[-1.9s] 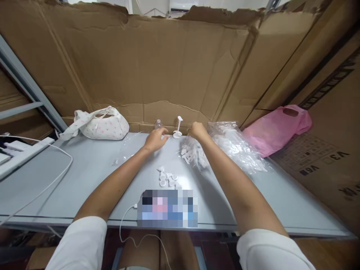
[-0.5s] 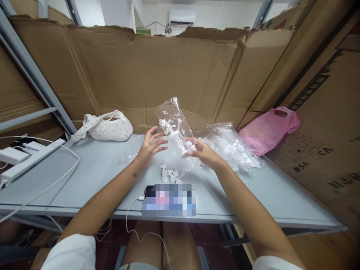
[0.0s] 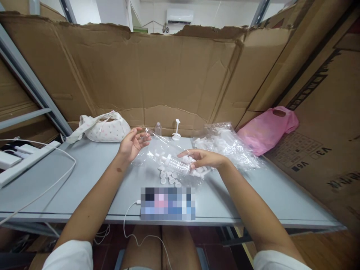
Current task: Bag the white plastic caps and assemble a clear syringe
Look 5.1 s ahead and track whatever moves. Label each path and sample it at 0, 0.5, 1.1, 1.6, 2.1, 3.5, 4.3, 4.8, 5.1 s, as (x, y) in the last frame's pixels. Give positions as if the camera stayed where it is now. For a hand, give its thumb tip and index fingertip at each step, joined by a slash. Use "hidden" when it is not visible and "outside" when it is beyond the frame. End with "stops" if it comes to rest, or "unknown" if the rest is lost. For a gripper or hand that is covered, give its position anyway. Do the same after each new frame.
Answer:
clear plastic bag: (172, 157) (182, 172) (185, 156) (193, 151) (196, 142) (182, 162) (185, 171) (181, 163) (172, 143)
clear syringe with white plunger: (175, 164) (181, 178) (163, 151) (158, 144) (164, 146) (174, 157) stops
bunch of white plastic caps: (194, 167) (204, 178) (201, 162) (212, 158) (213, 155) (201, 172) (199, 181) (193, 169) (184, 144)
left hand: (138, 130)/(142, 131) (159, 175)/(167, 170) (135, 146)/(137, 144) (125, 144)/(131, 141) (138, 149)/(143, 149) (154, 144)/(151, 137) (157, 160)/(169, 162) (150, 147)/(159, 147) (139, 137)/(149, 133)
right hand: (190, 168)/(178, 158) (198, 175)/(184, 168) (202, 165)/(192, 157) (213, 161)/(203, 153) (218, 158)/(208, 148) (197, 170)/(186, 163) (199, 176)/(186, 169) (198, 144)/(188, 148) (203, 139)/(192, 146)

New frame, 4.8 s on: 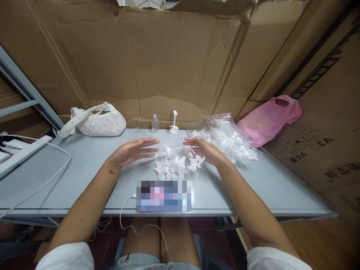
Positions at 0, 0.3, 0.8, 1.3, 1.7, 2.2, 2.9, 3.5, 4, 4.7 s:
clear plastic bag: (177, 156) (168, 136) (178, 139) (178, 143) (182, 146) (188, 140) (197, 132) (201, 126) (204, 124) (214, 124)
bunch of white plastic caps: (190, 162) (181, 136) (186, 138) (175, 145) (174, 156) (170, 153) (164, 160) (166, 167) stops
left hand: (144, 140)/(155, 141) (133, 130)/(143, 126) (145, 138)/(160, 135) (151, 145)/(165, 139) (157, 151)/(170, 151) (160, 151)/(167, 152) (163, 154)/(165, 155) (166, 159)/(162, 160) (165, 160)/(162, 161) (164, 156)/(161, 158)
right hand: (195, 137)/(186, 140) (201, 132)/(189, 139) (203, 138)/(194, 128) (190, 143)/(188, 128) (187, 147)/(183, 136) (186, 144)/(184, 134) (194, 138)/(191, 127) (197, 141)/(197, 119) (208, 131)/(211, 111) (206, 130)/(203, 120)

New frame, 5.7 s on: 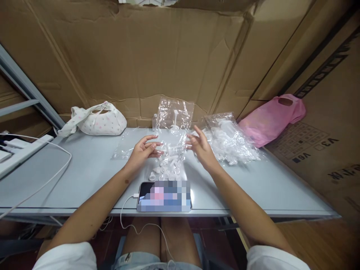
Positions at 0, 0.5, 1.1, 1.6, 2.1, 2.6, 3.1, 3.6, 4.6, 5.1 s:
clear plastic bag: (173, 131) (179, 126) (172, 118) (167, 120) (171, 135) (170, 142) (168, 164) (169, 186) (177, 186) (174, 190)
left hand: (158, 144)/(157, 138) (155, 145)/(154, 147) (158, 144)/(155, 149) (156, 143)/(154, 148) (161, 146)/(160, 147) (159, 148)/(156, 147) (157, 144)/(153, 146) (156, 146)/(154, 143) (151, 145)/(153, 147) (163, 153)/(160, 145)
right hand: (192, 138)/(190, 126) (178, 148)/(178, 152) (175, 151)/(178, 155) (178, 148)/(179, 152) (182, 145)/(181, 148) (182, 145)/(182, 149) (179, 149)/(178, 149) (178, 149)/(179, 152) (187, 148)/(184, 147) (186, 144)/(180, 151)

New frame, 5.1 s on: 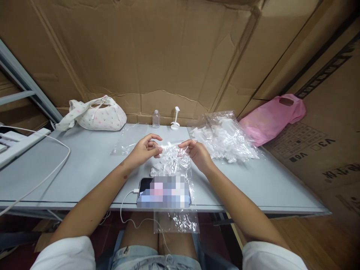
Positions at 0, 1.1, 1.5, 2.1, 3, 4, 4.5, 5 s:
clear plastic bag: (174, 186) (172, 184) (160, 181) (152, 189) (146, 189) (145, 189) (143, 182) (141, 187)
left hand: (164, 149)/(161, 142) (163, 146)/(159, 149) (160, 144)/(156, 146) (167, 154)/(166, 155) (166, 146)/(164, 149) (168, 146)/(166, 148) (156, 135)/(152, 138) (163, 143)/(160, 146)
right hand: (188, 141)/(181, 148) (183, 146)/(180, 142) (184, 149)/(180, 136) (175, 153)/(175, 156) (170, 158)/(172, 160) (175, 154)/(174, 154) (179, 160)/(181, 160) (173, 150)/(172, 148)

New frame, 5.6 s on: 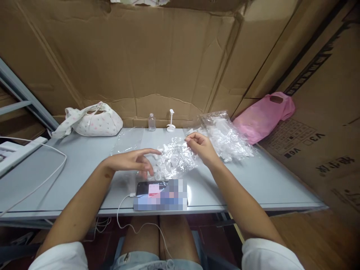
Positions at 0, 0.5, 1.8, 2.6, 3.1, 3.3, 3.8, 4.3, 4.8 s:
clear plastic bag: (172, 159) (166, 132) (126, 145) stops
clear syringe with white plunger: hidden hidden (164, 150) (167, 137) (180, 142) (180, 143) (179, 145) (181, 144) (176, 146)
left hand: (151, 169)/(161, 155) (165, 161)/(169, 146) (117, 141)/(114, 136) (139, 137)/(136, 137) (173, 155)/(166, 148) (170, 154)/(161, 151) (172, 160)/(165, 163) (168, 152)/(165, 152) (163, 151)/(161, 158)
right hand: (185, 139)/(187, 142) (204, 131)/(204, 136) (179, 148)/(174, 144) (177, 147)/(173, 137) (178, 147)/(184, 138) (177, 145)/(178, 141) (179, 147)/(180, 142) (180, 148)/(184, 139) (176, 149)/(180, 142)

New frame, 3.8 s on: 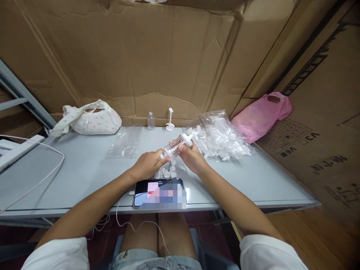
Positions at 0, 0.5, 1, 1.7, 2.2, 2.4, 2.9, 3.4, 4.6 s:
clear syringe with white plunger: (179, 143) (180, 142) (177, 144) (178, 144) (178, 145) (179, 145) (190, 140) (186, 140) (173, 152)
white syringe nozzle: (164, 155) (163, 151) (158, 153) (157, 151) (156, 151) (154, 154) (151, 153) (152, 157) hidden
left hand: (171, 158)/(164, 161) (167, 150)/(164, 150) (162, 149)/(160, 157) (163, 154)/(161, 151) (165, 154)/(159, 151) (158, 145)/(159, 159) (155, 156)/(153, 153) (155, 160)/(153, 158) (171, 162)/(167, 149)
right hand: (179, 146)/(179, 140) (180, 147)/(183, 138) (176, 147)/(179, 141) (176, 147)/(181, 140) (176, 148)/(181, 140) (175, 151)/(180, 140) (184, 146)/(191, 134) (181, 146)/(187, 135) (181, 151)/(167, 140)

